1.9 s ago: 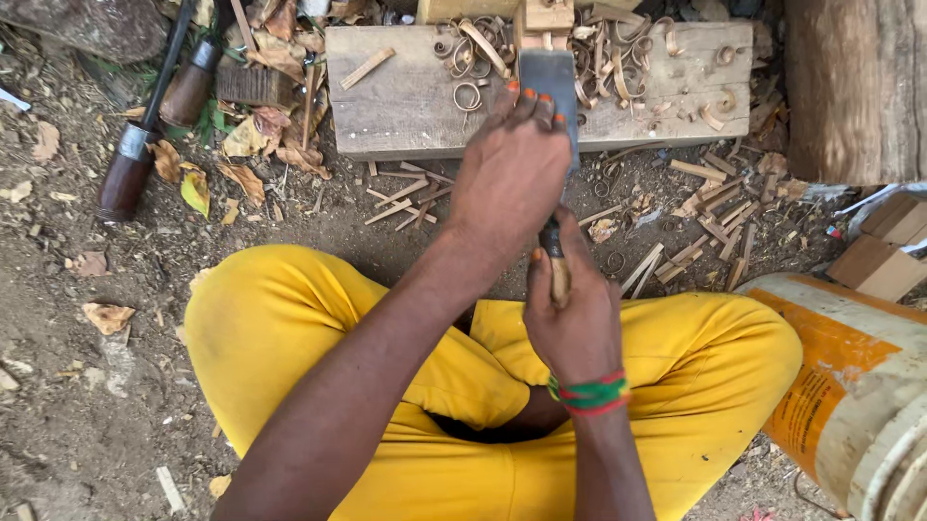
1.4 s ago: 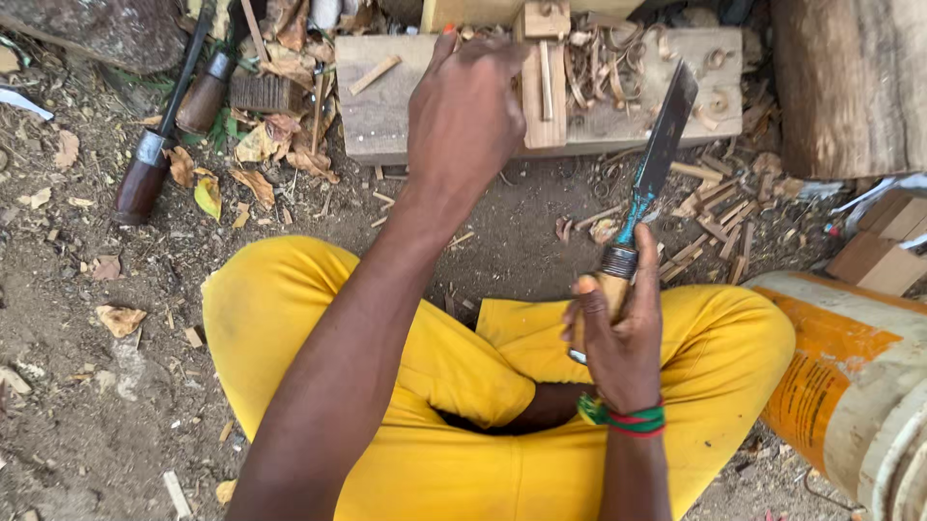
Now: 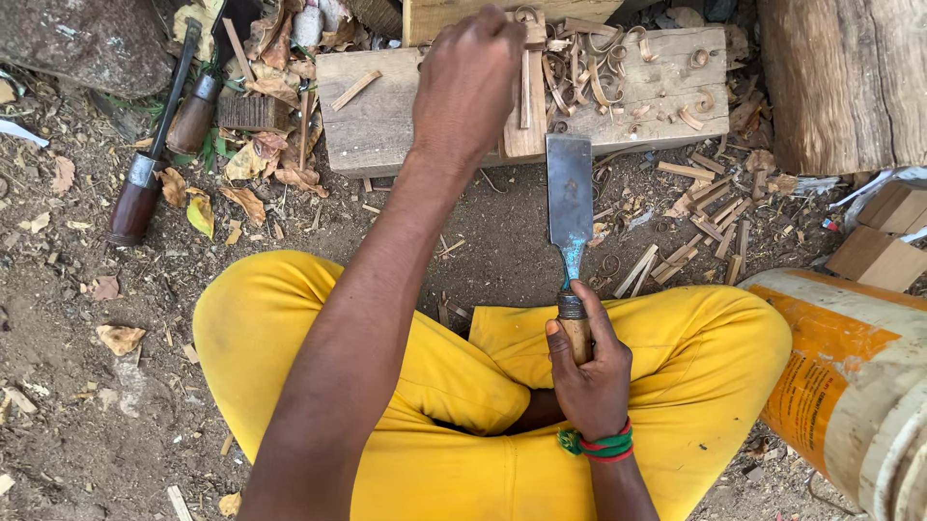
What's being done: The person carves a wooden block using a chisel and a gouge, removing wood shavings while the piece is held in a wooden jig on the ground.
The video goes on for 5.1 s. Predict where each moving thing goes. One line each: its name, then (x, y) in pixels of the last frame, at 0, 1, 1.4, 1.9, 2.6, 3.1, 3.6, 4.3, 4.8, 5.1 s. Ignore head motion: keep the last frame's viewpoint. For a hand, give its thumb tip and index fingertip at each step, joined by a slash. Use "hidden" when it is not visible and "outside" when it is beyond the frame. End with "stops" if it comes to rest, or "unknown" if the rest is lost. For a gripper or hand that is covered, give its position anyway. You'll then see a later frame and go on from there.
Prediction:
wide flat chisel with wooden handle: (572, 246) (552, 240) (541, 242) (543, 238) (529, 227) (506, 170) (598, 248) (570, 231) (570, 236) (562, 240)
left hand: (487, 46)/(508, 29) (499, 126)/(520, 99) (489, 140)/(520, 99) (491, 134)/(520, 95) (534, 210)/(536, 171) (510, 128)/(511, 105) (483, 124)/(498, 102) (510, 136)/(522, 104) (501, 123)/(519, 115) (497, 118)/(524, 102)
right hand: (549, 323)/(571, 284) (542, 322)/(560, 281) (533, 326)/(551, 281) (535, 324)/(550, 276) (521, 313)/(541, 259) (502, 231)/(511, 181) (574, 311)/(598, 260) (550, 308)/(572, 264) (555, 314)/(575, 269) (552, 321)/(572, 278)

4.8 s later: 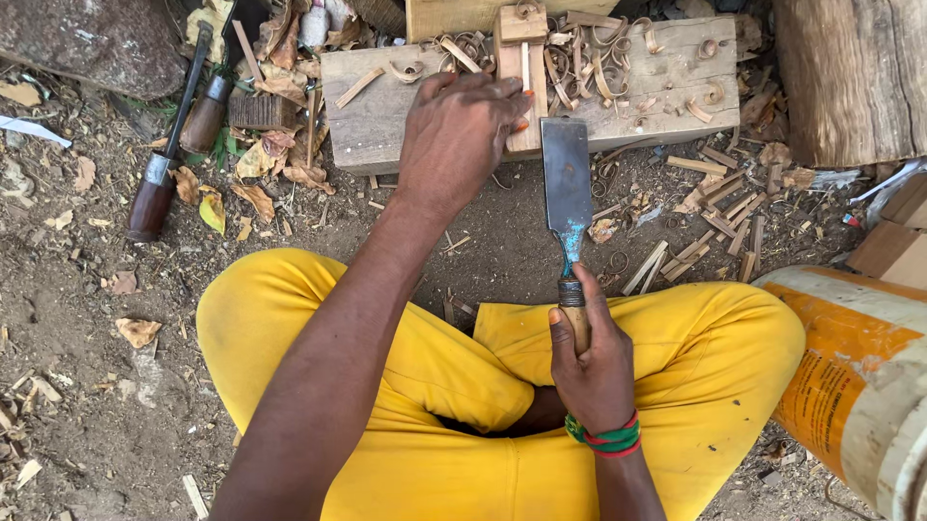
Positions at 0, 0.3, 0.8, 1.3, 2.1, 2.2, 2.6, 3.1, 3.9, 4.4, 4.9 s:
wide flat chisel with wooden handle: (571, 233) (562, 237) (555, 236) (549, 236) (554, 211) (546, 216) (551, 251) (553, 245) stops
left hand: (502, 120)/(520, 112) (498, 116)/(525, 99) (494, 131)/(528, 100) (490, 127)/(527, 100) (497, 120)/(523, 83) (491, 122)/(527, 88) (494, 130)/(532, 90) (493, 121)/(533, 84) (499, 132)/(533, 89) (488, 130)/(522, 92) (485, 130)/(521, 91)
right hand: (555, 311)/(576, 267) (551, 318)/(571, 275) (546, 316)/(564, 273) (540, 316)/(559, 272) (548, 282)/(563, 237) (542, 285)/(557, 241) (543, 321)/(562, 282) stops

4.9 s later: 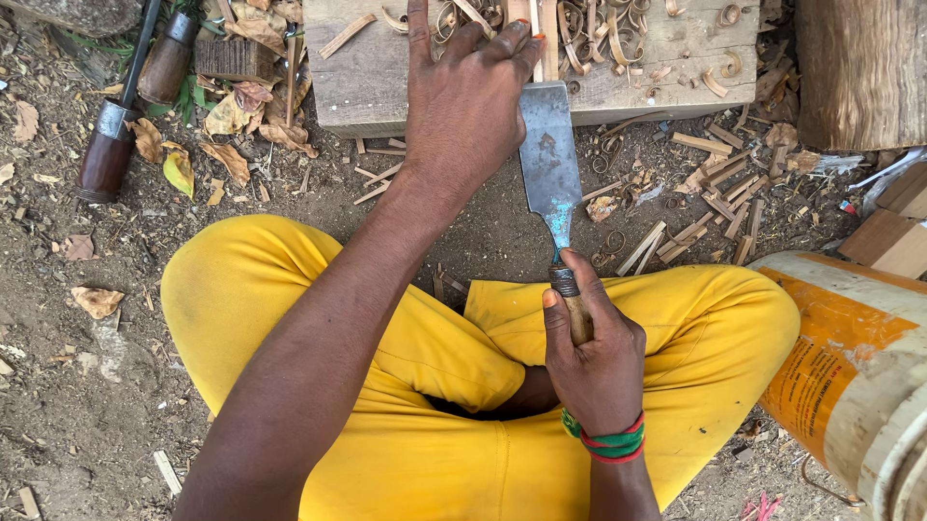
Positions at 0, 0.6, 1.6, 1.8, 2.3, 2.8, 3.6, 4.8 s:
wide flat chisel with wooden handle: (558, 213) (557, 213) (579, 213) (574, 211) (551, 207) (529, 100) (610, 202) (596, 206)
left hand: (488, 89)/(531, 46) (488, 88)/(532, 47) (499, 97)/(531, 45) (500, 90)/(531, 42) (619, 192)/(676, 189) (626, 104)/(658, 114) (483, 24)/outside (522, 84)/(521, 58)
right hand: (549, 293)/(566, 253) (548, 293)/(567, 253) (579, 283)/(594, 245) (571, 285)/(582, 244) (545, 287)/(563, 242) (513, 189)/(517, 159) (583, 286)/(622, 235) (579, 291)/(606, 248)

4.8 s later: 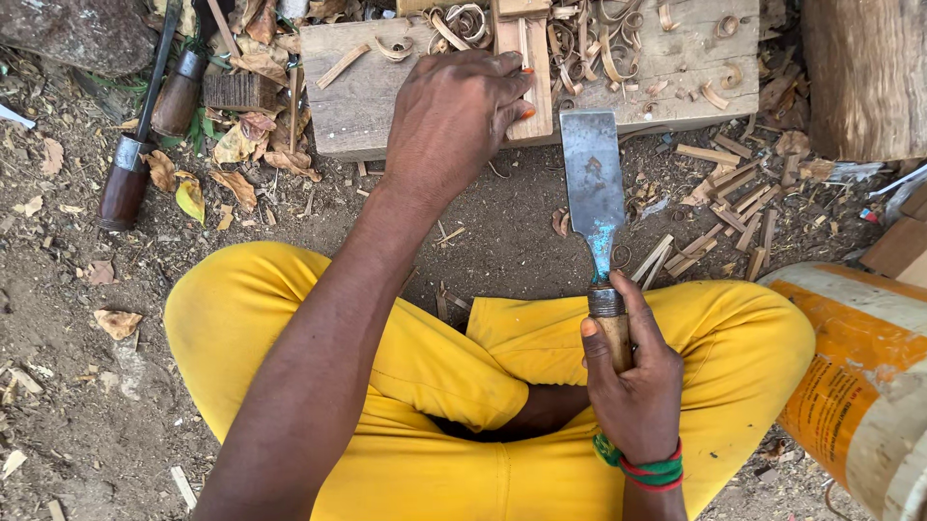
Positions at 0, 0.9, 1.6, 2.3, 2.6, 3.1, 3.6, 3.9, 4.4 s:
wide flat chisel with wooden handle: (600, 236) (559, 246) (540, 233) (543, 236) (537, 230) (524, 212) (511, 146) (637, 222) (613, 245)
thin pale wooden strip: (524, 58) (524, 63) (525, 47) (527, 56) (524, 52) (523, 66) (523, 66) (523, 66) (499, 54)
left hand: (523, 117)/(521, 91) (487, 105)/(526, 82) (483, 116)/(522, 78) (489, 109)/(516, 74) (490, 109)/(521, 65) (523, 176)/(527, 150) (508, 109)/(514, 90) (474, 73)/(511, 44) (495, 70)/(493, 19)
right hand: (584, 323)/(612, 279) (548, 332)/(575, 284) (537, 324)/(559, 276) (537, 322)/(558, 276) (530, 318)/(549, 260) (516, 298)/(534, 242) (497, 229)/(512, 175) (600, 306)/(627, 258) (592, 322)/(616, 278)

